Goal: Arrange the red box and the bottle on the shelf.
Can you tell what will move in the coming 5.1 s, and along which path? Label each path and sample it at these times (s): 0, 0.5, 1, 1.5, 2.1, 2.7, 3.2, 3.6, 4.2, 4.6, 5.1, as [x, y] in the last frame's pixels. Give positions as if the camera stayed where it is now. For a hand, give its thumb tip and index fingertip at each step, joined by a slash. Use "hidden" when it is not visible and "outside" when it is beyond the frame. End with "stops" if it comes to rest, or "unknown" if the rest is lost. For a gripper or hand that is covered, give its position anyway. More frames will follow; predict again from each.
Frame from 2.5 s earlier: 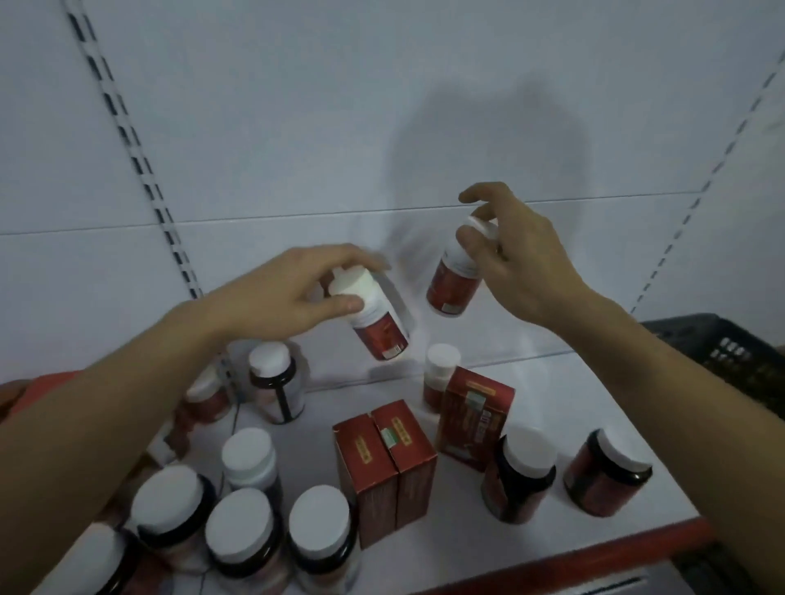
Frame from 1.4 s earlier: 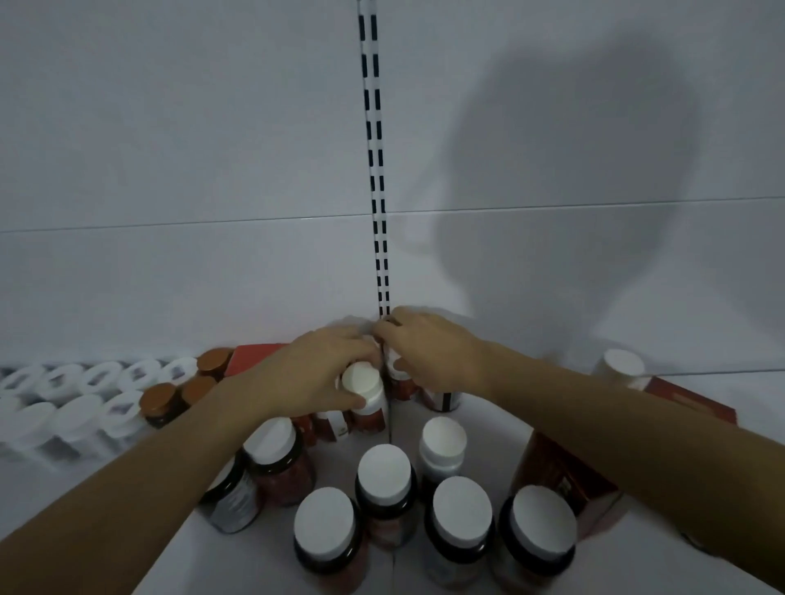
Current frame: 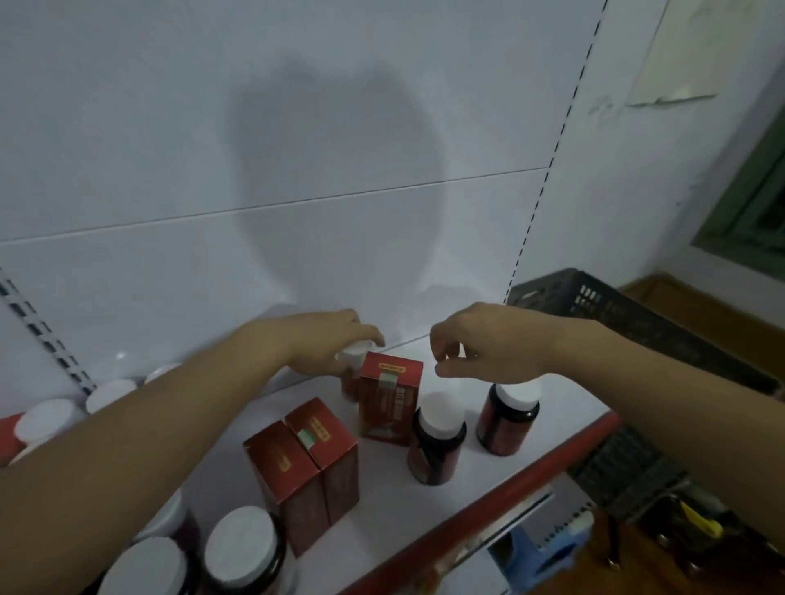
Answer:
small white bottle with red label: [355, 366] [222, 339] [92, 444] [104, 463] [111, 469] stops
dark bottle with white cap: [180, 419] [180, 419] [177, 412] [171, 409] hidden hidden [166, 403] [166, 403] [166, 403] [177, 397] [179, 389]
small white bottle with red label: [154, 508] [154, 508] [154, 508] [154, 508] [154, 508] [154, 508] [154, 508] [154, 508] [199, 453] [173, 447] [173, 447]
dark bottle with white cap and white-pink label: outside outside outside outside outside outside [1, 446] [50, 421] outside outside [4, 443]
dark bottle with white cap and red label: outside outside outside outside outside outside [164, 367] [270, 402] [258, 414] [246, 426] [246, 426]
left hand: [355, 373]/[384, 342] [210, 332]/[226, 302] [88, 445]/[113, 394] [92, 468]/[114, 414] outside outside outside [23, 404]/outside outside outside outside
right hand: [433, 365]/[444, 360] [301, 348]/[295, 331] [173, 410]/[135, 374] [158, 393]/[144, 352] outside outside [125, 330]/[145, 312] [263, 402]/[254, 373] [196, 447]/[153, 444] [182, 440]/[148, 408] [179, 396]/[134, 379]

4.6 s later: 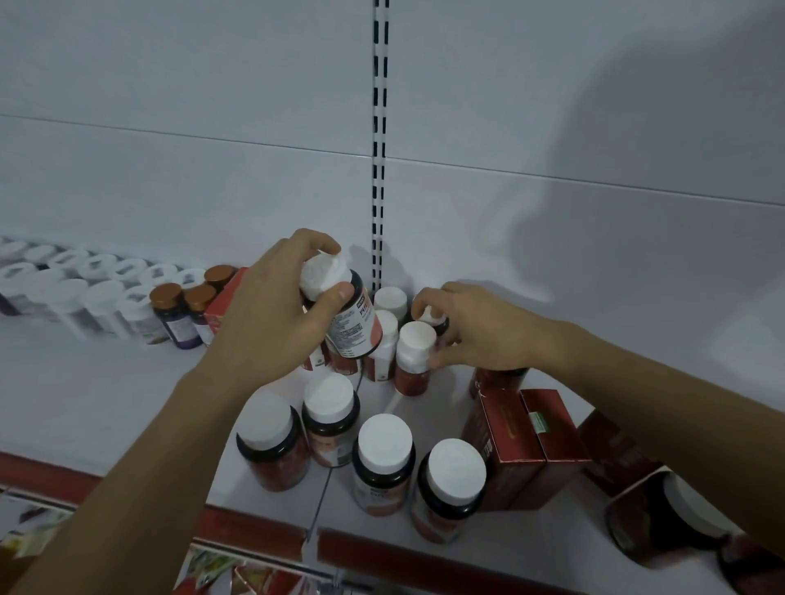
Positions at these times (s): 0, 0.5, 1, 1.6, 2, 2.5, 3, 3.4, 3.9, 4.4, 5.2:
dark bottle with white cap and white-pink label: [341, 307] [354, 297] [345, 281] [420, 273] [470, 351] [457, 376] [459, 366] stops
dark bottle with white cap and red label: [497, 379] [497, 379] [497, 379] [502, 359] [490, 339] [478, 317] [471, 318] stops
dark bottle with white cap and white-pink label: [331, 418] [331, 418] [331, 418] [331, 418] [331, 418] [331, 418] [331, 418] [331, 418] [331, 418] [378, 310] [532, 329]
dark bottle with white cap and white-pink label: [384, 462] [384, 462] [384, 462] [384, 462] [384, 462] [384, 462] [384, 462] [384, 462] [367, 461] [463, 288] [641, 366]
left hand: [345, 285]/[335, 252] [355, 276]/[348, 241] [347, 261]/[341, 227] [422, 249]/[423, 214] [472, 342]/[504, 309] [468, 364]/[491, 335] [417, 355]/[431, 319] [418, 362]/[431, 318] [335, 423]/[358, 385] [372, 309]/[383, 261] [533, 326]/[552, 283]
right hand: [427, 357]/[415, 319] [430, 322]/[407, 292] [427, 360]/[402, 321] [496, 370]/[486, 333] [479, 326]/[470, 298] [506, 351]/[494, 311] [481, 355]/[479, 304] [487, 352]/[488, 296] [352, 472]/[373, 416] [496, 265]/[512, 246] [551, 336]/[534, 300]

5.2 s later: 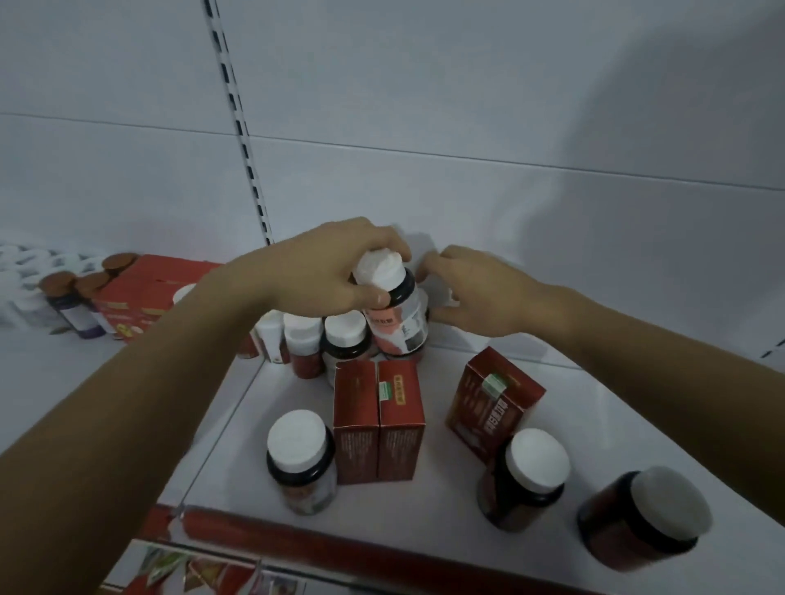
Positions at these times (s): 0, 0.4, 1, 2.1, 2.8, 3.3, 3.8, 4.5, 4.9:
dark bottle with white cap and red label: [120, 419] [120, 419] [120, 419] [120, 419] [137, 433] [178, 349] [356, 307] [458, 331] [443, 370]
dark bottle with white cap and white-pink label: [391, 302] [394, 343] [395, 337] [408, 352] stops
dark bottle with white cap and white-pink label: [417, 321] [414, 302] stops
dark bottle with white cap and white-pink label: [302, 460] [302, 460] [302, 460] [302, 460] [303, 463] [309, 254] [455, 326] [460, 310] [460, 310]
left hand: [387, 298]/[409, 256] [385, 354]/[412, 323] [332, 352]/[355, 308] [289, 378]/[290, 373] [115, 393]/[110, 377] [199, 353]/[162, 296] [362, 306]/[341, 247] [465, 334]/[481, 286] [452, 369]/[468, 330]
right hand: [428, 310]/[417, 276] [464, 331]/[449, 309] [405, 357]/[386, 307] [379, 346]/[371, 322] [309, 488]/[259, 444] [322, 258]/[306, 213] [460, 321]/[445, 294] [570, 362]/[554, 348] [538, 504]/[518, 436]

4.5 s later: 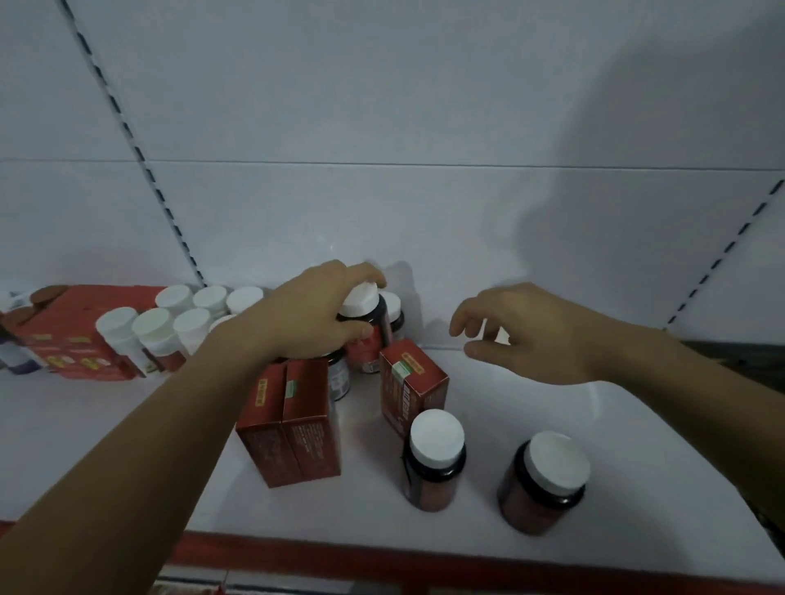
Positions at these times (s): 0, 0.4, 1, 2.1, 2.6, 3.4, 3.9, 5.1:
dark bottle with white cap and red label: [364, 326] [365, 366] [360, 371] hidden hidden [353, 384] [343, 387] [343, 387]
dark bottle with white cap and red label: [434, 459] [431, 463] [456, 285] [422, 310] stops
dark bottle with white cap and red label: [543, 481] [543, 481] [543, 481] [517, 468] [409, 340] [399, 375] stops
dark red box: [412, 385] [412, 385] [412, 385] [406, 398] [390, 428] [493, 323] [463, 306] [463, 306]
dark red box: [312, 420] [312, 420] [312, 420] [312, 420] [312, 420] [312, 420] [312, 420] [408, 393]
left hand: [370, 328]/[384, 282] [372, 364]/[387, 326] [377, 340]/[390, 333] [380, 386]/[427, 355] [394, 400]/[410, 371] [387, 324]/[374, 341] [376, 317]/[364, 334] [296, 355]/[308, 376]
right hand: [462, 344]/[451, 333] [433, 480]/[416, 419] [448, 268]/[469, 247] [511, 455]/[507, 417] [401, 348]/[402, 319] [471, 336]/[505, 303] [484, 336]/[512, 311] [410, 401]/[403, 368]

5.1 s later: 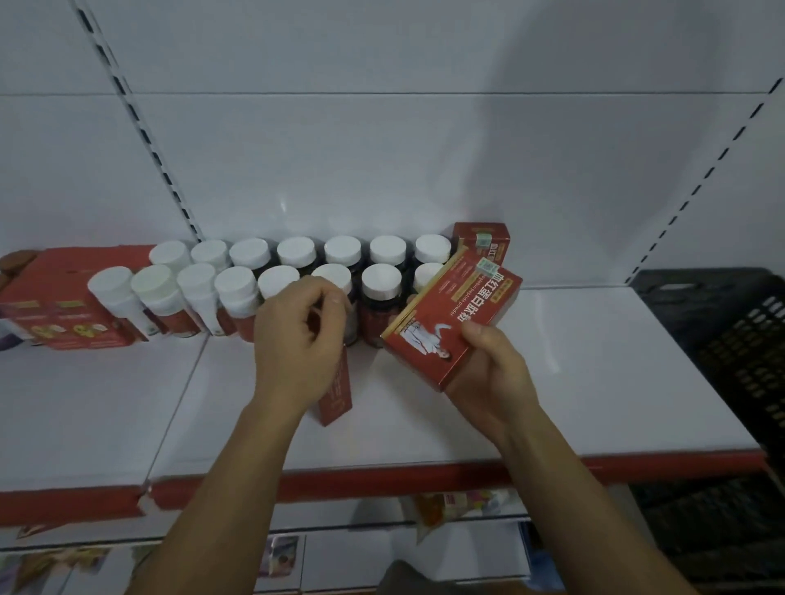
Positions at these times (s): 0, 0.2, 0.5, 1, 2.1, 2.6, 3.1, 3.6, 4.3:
dark red box: [450, 317] [504, 286] [501, 303] [485, 280] [487, 250] stops
dark red box: [334, 390] [334, 390] [334, 390] [334, 390] [509, 305] [487, 296] [489, 297] [497, 303] [504, 304]
left hand: [331, 293]/[344, 313] [345, 295]/[347, 324] [355, 290]/[355, 321] [358, 289]/[356, 321] [446, 243]/[446, 232] [441, 250]/[443, 231] [445, 249]/[443, 230] [419, 272]/[394, 239] [401, 325]/[376, 249]
right hand: [454, 322]/[432, 300] [496, 302]/[481, 284] [495, 323]/[518, 296] [478, 298]/[508, 262] [512, 323]/[524, 301] [483, 321]/[503, 285] [482, 322]/[495, 294] [474, 326]/[494, 279] [469, 329]/[474, 277]

